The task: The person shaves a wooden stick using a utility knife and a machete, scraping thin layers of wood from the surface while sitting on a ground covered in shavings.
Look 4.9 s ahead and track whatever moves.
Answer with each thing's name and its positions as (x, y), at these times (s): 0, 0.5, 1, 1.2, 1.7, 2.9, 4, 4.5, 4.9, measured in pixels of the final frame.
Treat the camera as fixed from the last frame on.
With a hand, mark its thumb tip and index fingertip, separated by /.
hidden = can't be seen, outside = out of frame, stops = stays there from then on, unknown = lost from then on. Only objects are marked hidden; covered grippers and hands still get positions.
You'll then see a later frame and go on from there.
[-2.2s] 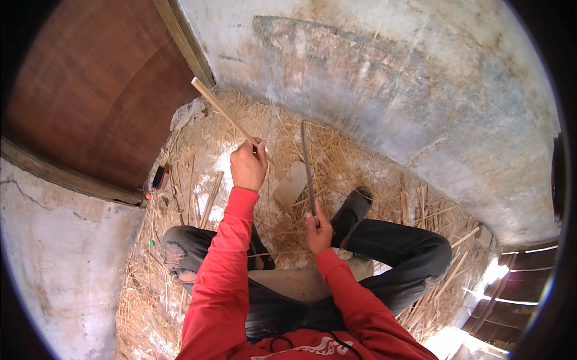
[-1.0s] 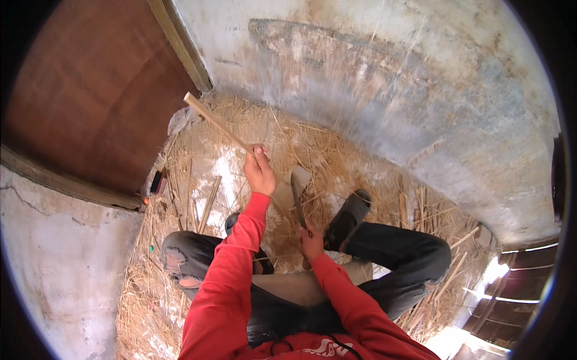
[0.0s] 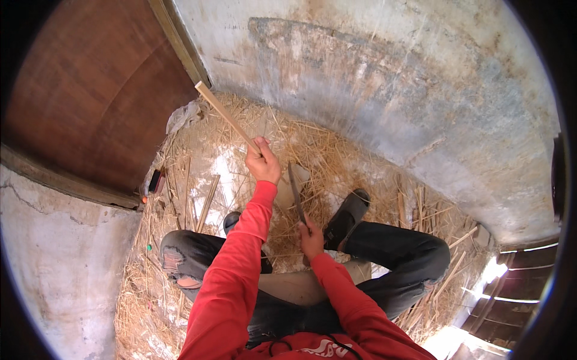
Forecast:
thin wooden stick: (244, 137) (238, 135) (225, 141) (225, 140) (238, 135) (238, 130) (254, 125) (243, 130) (249, 129)
machete: (298, 200) (301, 199) (299, 197) (308, 183) (329, 161) (370, 176) (341, 169) (329, 165) (304, 175)
left hand: (259, 137)/(267, 142) (253, 137)/(261, 142) (239, 141)/(245, 143) (240, 138)/(245, 140) (256, 134)/(268, 153) (251, 127)/(261, 146) (263, 125)/(273, 142) (254, 129)/(264, 145) (259, 129)/(270, 146)
right hand: (301, 222)/(306, 210) (303, 221)/(308, 210) (299, 226)/(305, 213) (299, 222)/(307, 207) (317, 205)/(325, 190) (330, 221)/(327, 203) (318, 215)/(313, 207) (315, 213)/(312, 203) (307, 213)/(304, 211)

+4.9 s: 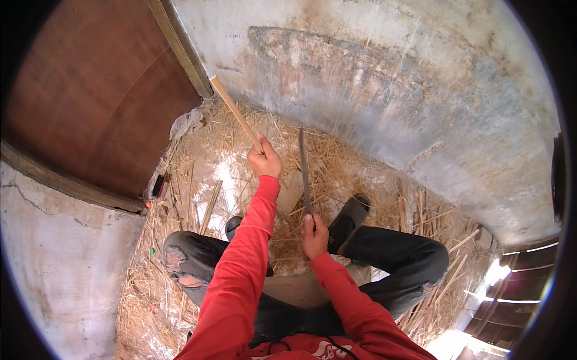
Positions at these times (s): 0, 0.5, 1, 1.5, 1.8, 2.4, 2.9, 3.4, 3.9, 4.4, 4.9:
thin wooden stick: (251, 135) (249, 132) (219, 145) (180, 177) (193, 189) (284, 281) (307, 296) (312, 337) (336, 318) (344, 311) (348, 307)
machete: (306, 180) (293, 195) (282, 204) (335, 210) (458, 185) (407, 255) stops
green utility knife: hidden hidden hidden hidden (360, 258) (360, 258) (357, 256) (358, 248) (360, 242) (365, 243) (417, 246)
left hand: (260, 134)/(271, 151) (259, 131)/(271, 149) (227, 141)/(243, 155) (189, 165)/(207, 171) (122, 205)/(141, 212) (203, 282)/(221, 291) (250, 352)/(270, 334) unknown
right hand: (307, 217)/(305, 215) (298, 226)/(298, 226) (287, 236)/(289, 237) (332, 228)/(335, 213) (457, 251)/(463, 228) (377, 256)/(384, 251) (348, 250)/(365, 238) (352, 247)/(358, 250) (363, 242)/(366, 244) (370, 239)/(377, 240) (418, 236)/(413, 233)

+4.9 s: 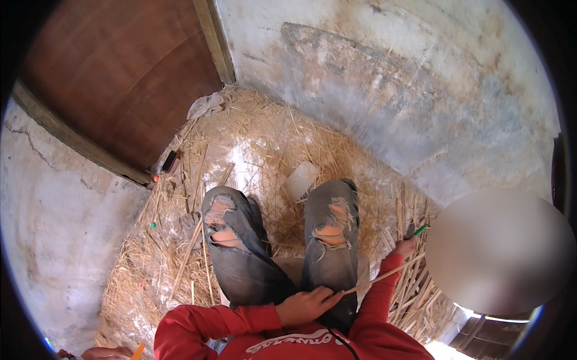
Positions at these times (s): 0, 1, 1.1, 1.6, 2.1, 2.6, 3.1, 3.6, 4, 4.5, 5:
thin wooden stick: (347, 292) (260, 154) (260, 152) (270, 151) (276, 162) (282, 183) (279, 186) (277, 184) (271, 181) (270, 191) (266, 189)
green utility knife: (417, 232) (316, 93) (312, 113) (300, 124) (290, 131) (318, 103) (322, 108) (363, 88) (289, 148) (323, 105) (334, 104)
left hand: (324, 306)/(339, 292) (260, 146)/(274, 141) (261, 146)/(274, 140) (274, 147)/(277, 133) (285, 156)/(282, 141) (285, 178)/(284, 163) (283, 182)/(283, 164) (284, 179)/(288, 166) (278, 169)/(289, 163) (279, 182)/(288, 171) (269, 182)/(279, 172)
right hand: (414, 236)/(410, 234) (314, 106)/(313, 105) (306, 119)/(310, 120) (297, 137)/(307, 140) (289, 148)/(300, 153) (321, 118)/(332, 133) (322, 118)/(335, 130) (371, 99)/(375, 117) (288, 169)/(304, 174) (319, 119)/(331, 127) (341, 121)/(356, 136)

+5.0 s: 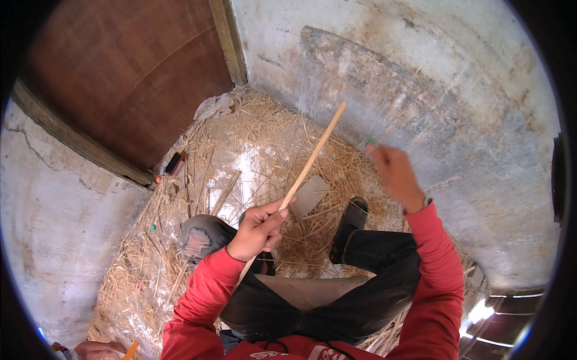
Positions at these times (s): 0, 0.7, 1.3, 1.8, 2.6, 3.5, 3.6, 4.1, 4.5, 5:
thin wooden stick: (278, 214) (285, 227) (283, 218) (277, 229) (286, 217) (273, 227) (276, 226) (284, 239) (280, 220) (282, 232)
green utility knife: (371, 143) (360, 140) (316, 203) (339, 151) (314, 203) (393, 136) (355, 156) (363, 145) (319, 195) (376, 134)
left hand: (284, 211)/(294, 198) (291, 227)/(302, 217) (289, 213)/(299, 199) (283, 220)/(295, 208) (292, 216)/(297, 194) (275, 231)/(287, 214) (279, 226)/(291, 210) (285, 244)/(299, 229) (280, 222)/(294, 207) (282, 233)/(299, 222)
right hand: (367, 149)/(379, 165) (368, 138)/(373, 150) (311, 208)/(326, 211) (334, 160)/(346, 171) (311, 208)/(327, 212) (386, 138)/(394, 157) (349, 163)/(362, 175) (361, 143)/(368, 162) (313, 201)/(329, 207) (374, 139)/(379, 157)

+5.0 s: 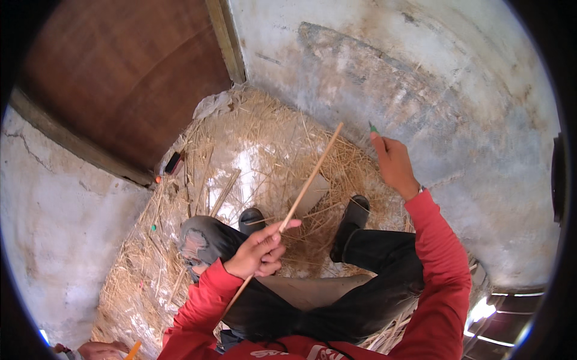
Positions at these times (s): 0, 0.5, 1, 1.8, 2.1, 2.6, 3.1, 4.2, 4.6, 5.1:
thin wooden stick: (279, 233) (277, 233) (267, 252) (278, 224) (280, 239) (276, 227) (278, 240) (287, 230) (282, 229) (273, 229)
green utility knife: (375, 131) (323, 176) (343, 151) (301, 214) (348, 154) (355, 150) (358, 138) (339, 151) (323, 173) (302, 195)
left hand: (278, 234)/(296, 223) (281, 230)/(295, 215) (284, 240)/(298, 226) (282, 223)/(292, 209) (287, 235)/(297, 221) (282, 229)/(291, 209) (283, 239)/(294, 221) (287, 232)/(304, 219) (285, 227)/(293, 207) (283, 227)/(284, 210)
right hand: (372, 137)/(379, 155) (315, 187)/(326, 194) (340, 158)/(346, 165) (301, 223)/(316, 222) (345, 157)/(356, 168) (353, 156)/(360, 166) (358, 141)/(365, 157) (324, 157)/(322, 177) (311, 180)/(321, 188) (300, 202)/(314, 201)

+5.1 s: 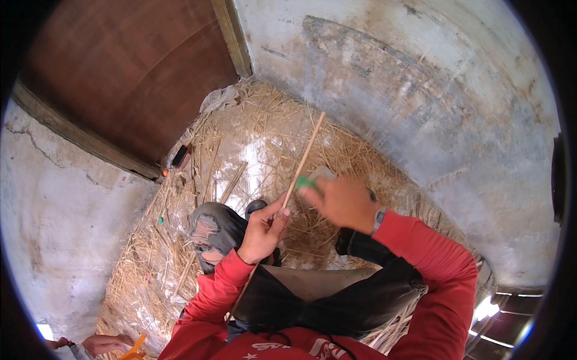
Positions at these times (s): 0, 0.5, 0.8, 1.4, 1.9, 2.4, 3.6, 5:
thin wooden stick: (279, 218) (283, 219) (279, 224) (276, 221) (265, 209) (97, 164) (297, 144) (314, 178)
green utility knife: (308, 184) (317, 194) (327, 160) (302, 205) (365, 140) (315, 161) (304, 202) (343, 140)
left hand: (289, 216)/(290, 200) (294, 219)/(297, 201) (290, 222)/(289, 205) (289, 219)/(291, 204) (273, 207)/(277, 198) (64, 196)/(67, 161) (280, 226)/(285, 205) (291, 262)/(293, 243)
right hand: (305, 190)/(320, 190) (315, 197)/(331, 200) (325, 165)/(341, 175) (302, 205)/(316, 207) (350, 140)/(355, 149) (290, 183)/(294, 183) (300, 213)/(318, 207) (336, 142)/(344, 152)

